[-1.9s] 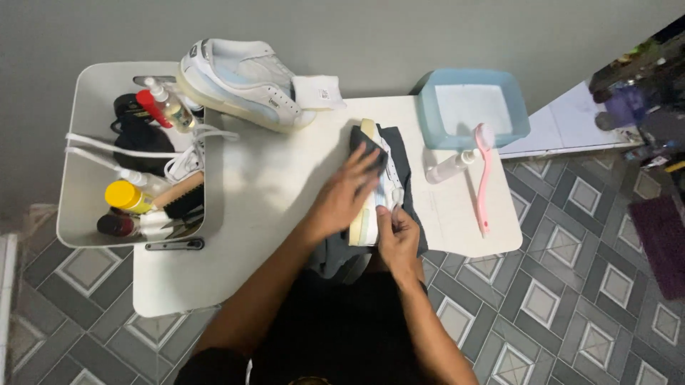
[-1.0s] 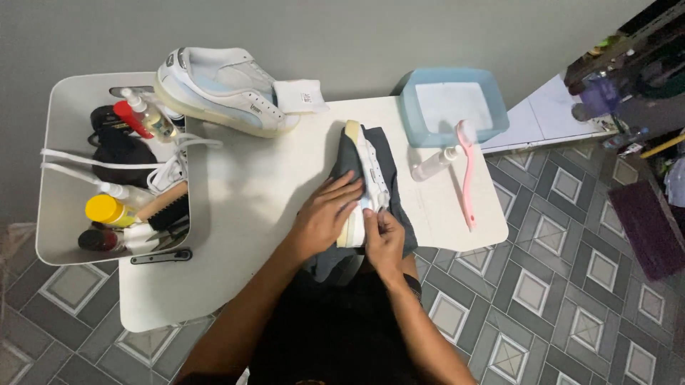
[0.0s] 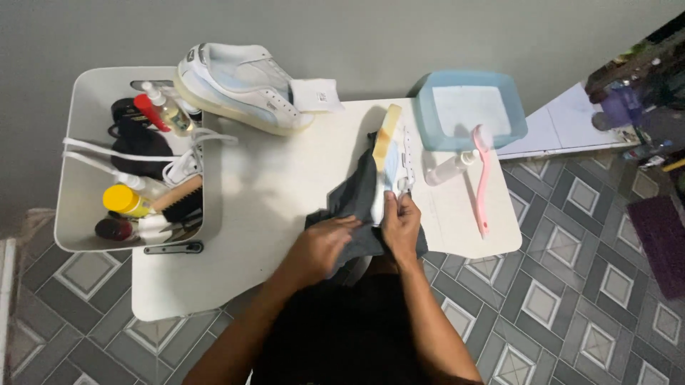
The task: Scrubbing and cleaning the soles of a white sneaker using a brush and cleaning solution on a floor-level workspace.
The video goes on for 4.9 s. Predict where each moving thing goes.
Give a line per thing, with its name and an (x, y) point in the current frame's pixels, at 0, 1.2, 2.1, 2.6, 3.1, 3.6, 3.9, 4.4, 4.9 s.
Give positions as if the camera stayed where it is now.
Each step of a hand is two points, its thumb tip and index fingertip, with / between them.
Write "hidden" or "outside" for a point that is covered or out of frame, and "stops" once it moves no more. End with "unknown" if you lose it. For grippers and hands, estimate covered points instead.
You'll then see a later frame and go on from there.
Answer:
white sneaker with light blue stripe and yellowed sole: (393, 163) (404, 171) (323, 183) (345, 178) (346, 174) (353, 182) stops
small clear toothbrush with white bristles: hidden (439, 200) (424, 199) (512, 132) (478, 122) (463, 120) (393, 182) (371, 210) (358, 211)
left hand: (351, 236)/(358, 228) (369, 128)/(369, 128) (277, 209)/(281, 205) (314, 199)/(302, 185) (317, 208)/(308, 184) (345, 228)/(316, 191) (344, 230)/(321, 193) stops
right hand: (390, 194)/(387, 217) (415, 196)/(416, 224) (414, 194)/(422, 201) (519, 147)/(514, 143) (484, 128)/(482, 124) (480, 134)/(469, 123) (409, 204)/(398, 203) (387, 226)/(379, 232) (379, 222)/(364, 218)

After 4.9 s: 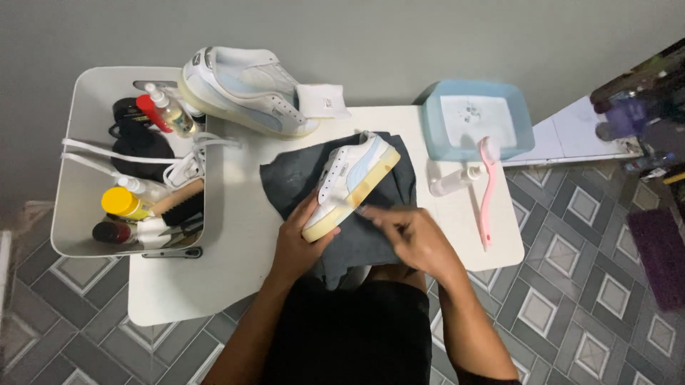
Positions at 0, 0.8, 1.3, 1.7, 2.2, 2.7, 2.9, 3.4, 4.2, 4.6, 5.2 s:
small clear toothbrush with white bristles: (358, 211) (376, 190) (399, 177) (398, 166) (384, 181) (366, 188) (403, 161) (338, 215) (389, 178) (373, 194) (355, 194)
left hand: (339, 230)/(320, 193) (338, 230)/(317, 191) (335, 230)/(317, 193) (333, 225)/(312, 189) (329, 227)/(311, 191) stops
right hand: (379, 223)/(363, 219) (390, 214)/(378, 212) (411, 200)/(402, 206) (409, 190)/(399, 194) (393, 201)/(383, 202) (373, 210)/(364, 212) (409, 184)/(400, 175) (357, 237)/(348, 238) (400, 208)/(390, 204) (387, 217)/(378, 201) (372, 218)/(359, 206)

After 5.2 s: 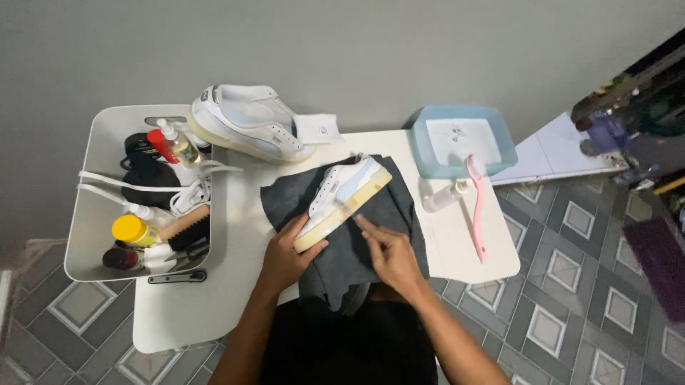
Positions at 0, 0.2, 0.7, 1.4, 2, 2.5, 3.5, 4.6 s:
small clear toothbrush with white bristles: (352, 214) (392, 183) (381, 193) (399, 183) (397, 184) (353, 228) (342, 283) (395, 233)
right hand: (369, 236)/(356, 226) (403, 206)/(394, 199) (391, 212)/(382, 213) (408, 207)/(402, 195) (405, 208)/(397, 196) (362, 240)/(353, 240) (336, 302)/(356, 283) (403, 250)/(389, 239)

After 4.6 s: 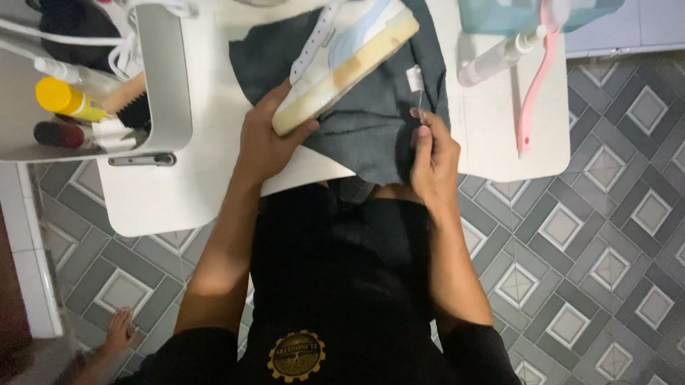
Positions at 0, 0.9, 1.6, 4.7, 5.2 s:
small clear toothbrush with white bristles: (420, 104) (374, 101) (349, 106) hidden (419, 69)
left hand: (320, 124)/(296, 79) (324, 125)/(307, 77) stops
right hand: (427, 129)/(410, 113) (383, 113)/(372, 112) (366, 126)/(359, 120) unknown

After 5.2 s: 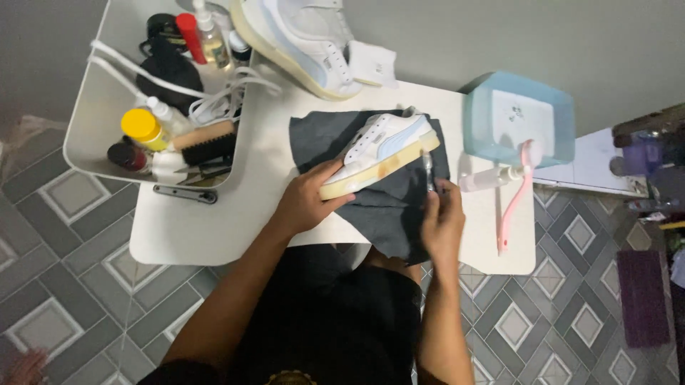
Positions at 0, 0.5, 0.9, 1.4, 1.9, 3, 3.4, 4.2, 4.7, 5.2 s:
small clear toothbrush with white bristles: (430, 178) (395, 175) (391, 174) (439, 159) (386, 178) (435, 141) (443, 140) (421, 151) (425, 149) (428, 148)
right hand: (428, 198)/(425, 189) (410, 187)/(406, 195) (407, 183)/(399, 188) (435, 178)/(426, 177) (398, 184)/(394, 188) (437, 154)/(433, 167) (441, 152)/(434, 168) (426, 161)/(421, 171) (430, 155)/(428, 169) (430, 161)/(424, 170)

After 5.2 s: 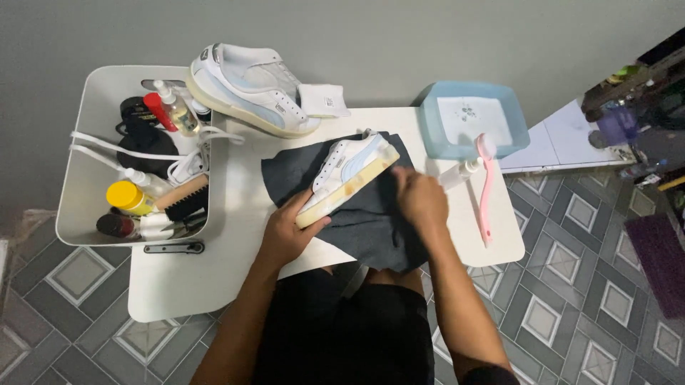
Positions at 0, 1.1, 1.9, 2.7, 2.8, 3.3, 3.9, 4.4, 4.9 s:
small clear toothbrush with white bristles: (389, 165) (350, 200) (369, 174) (374, 185) (398, 169) (378, 175) (373, 176) (400, 158) (378, 178)
right hand: (392, 175)/(392, 185) (357, 197)/(367, 209) (369, 193)/(376, 206) (383, 191)/(387, 206) (397, 178)/(401, 192) (391, 177)/(393, 190) (389, 179)/(391, 190) (404, 168)/(406, 179) (386, 189)/(390, 189)

